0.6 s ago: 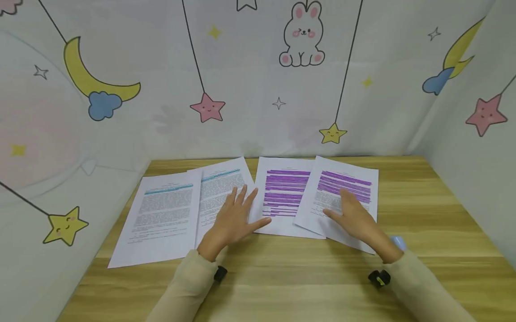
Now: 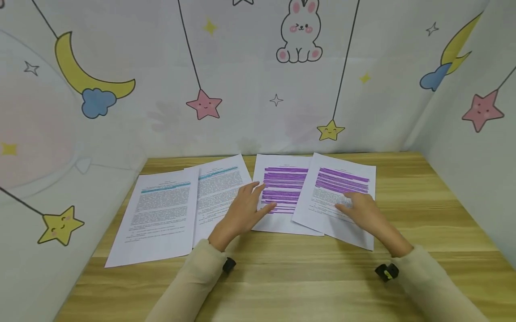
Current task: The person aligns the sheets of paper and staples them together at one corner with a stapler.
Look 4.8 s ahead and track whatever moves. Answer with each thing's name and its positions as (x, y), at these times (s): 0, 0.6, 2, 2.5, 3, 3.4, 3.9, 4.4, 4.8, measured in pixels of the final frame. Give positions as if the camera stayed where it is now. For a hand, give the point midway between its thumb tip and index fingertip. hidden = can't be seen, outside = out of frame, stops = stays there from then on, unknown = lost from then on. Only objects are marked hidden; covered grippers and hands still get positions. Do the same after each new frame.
left hand: (266, 193) (279, 192) (300, 177) stops
right hand: (333, 199) (350, 198) (371, 188) stops

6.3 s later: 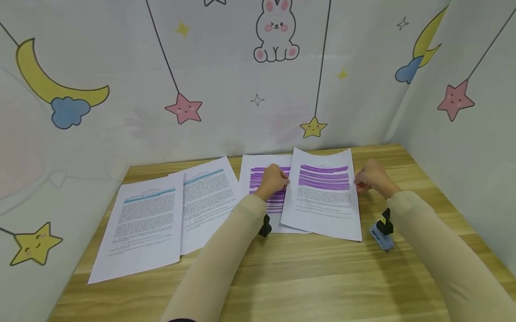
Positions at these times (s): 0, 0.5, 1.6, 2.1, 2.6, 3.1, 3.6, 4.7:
paper sheet with top half highlighted purple: (323, 191) (319, 190) (312, 191) (306, 196) (301, 202) (299, 208) (296, 217) (287, 239)
left hand: (283, 180) (279, 181) (272, 182) (265, 187) (258, 194) (255, 201) (249, 211) (236, 236)
right hand: (348, 181) (345, 179) (339, 179) (332, 182) (327, 186) (325, 191) (323, 198) (314, 217)

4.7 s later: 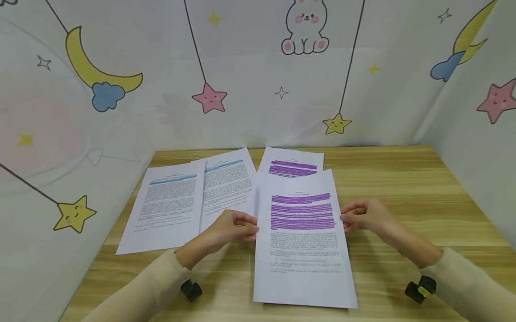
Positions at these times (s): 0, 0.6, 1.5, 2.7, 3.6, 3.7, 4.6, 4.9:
paper sheet with top half highlighted purple: (303, 233) (299, 241) (298, 249) (297, 252) stops
left hand: (253, 226) (251, 234) (251, 240) (249, 246) (248, 247) (248, 246) (244, 216) (240, 199)
right hand: (333, 215) (329, 222) (328, 230) (327, 236) (327, 235) (327, 234) (329, 203) (327, 192)

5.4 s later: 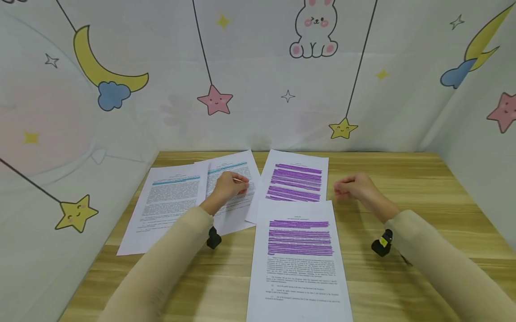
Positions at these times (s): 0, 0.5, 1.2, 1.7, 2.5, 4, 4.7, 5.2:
paper sheet fully highlighted purple: (293, 187) (293, 187) (293, 187) (293, 186) (294, 185) (294, 180) (297, 176) (298, 176)
left hand: (245, 184) (249, 175) (253, 175) (255, 175) (257, 175) (258, 168) stops
right hand: (329, 184) (325, 180) (322, 179) (320, 179) (320, 178) (321, 168) (323, 165) (325, 165)

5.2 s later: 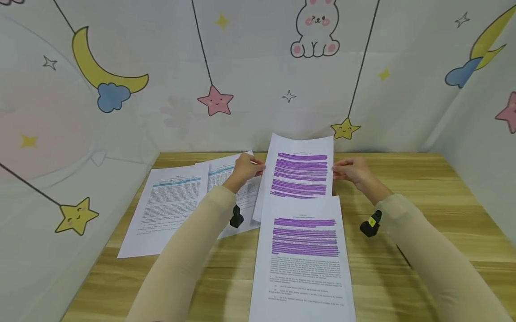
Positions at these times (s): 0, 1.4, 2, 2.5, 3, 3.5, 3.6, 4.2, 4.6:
paper sheet fully highlighted purple: (299, 178) (302, 161) (304, 146) (305, 144) (306, 143) (304, 152) (304, 152) (304, 161) (304, 166)
left hand: (260, 166) (262, 150) (262, 138) (262, 137) (263, 137) (261, 143) (261, 144) (261, 151) (261, 155)
right hand: (327, 166) (330, 146) (335, 133) (337, 130) (338, 128) (336, 137) (336, 138) (336, 145) (336, 149)

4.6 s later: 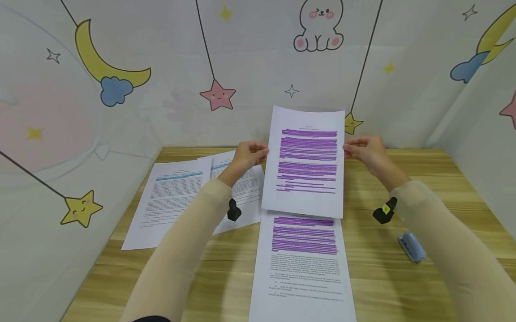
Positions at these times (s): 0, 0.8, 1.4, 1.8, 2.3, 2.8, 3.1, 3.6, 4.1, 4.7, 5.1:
paper sheet fully highlighted purple: (306, 161) (297, 174) (301, 172) (304, 172) (304, 173) (303, 173) (301, 177) (301, 180) (303, 187) (304, 199) (303, 210)
left hand: (263, 150) (262, 161) (263, 160) (264, 160) (264, 161) (263, 162) (261, 164) (260, 167) (259, 174) (257, 185) (256, 195)
right hand: (339, 144) (333, 163) (332, 165) (331, 166) (331, 165) (331, 165) (332, 165) (332, 165) (334, 171) (336, 181) (336, 191)

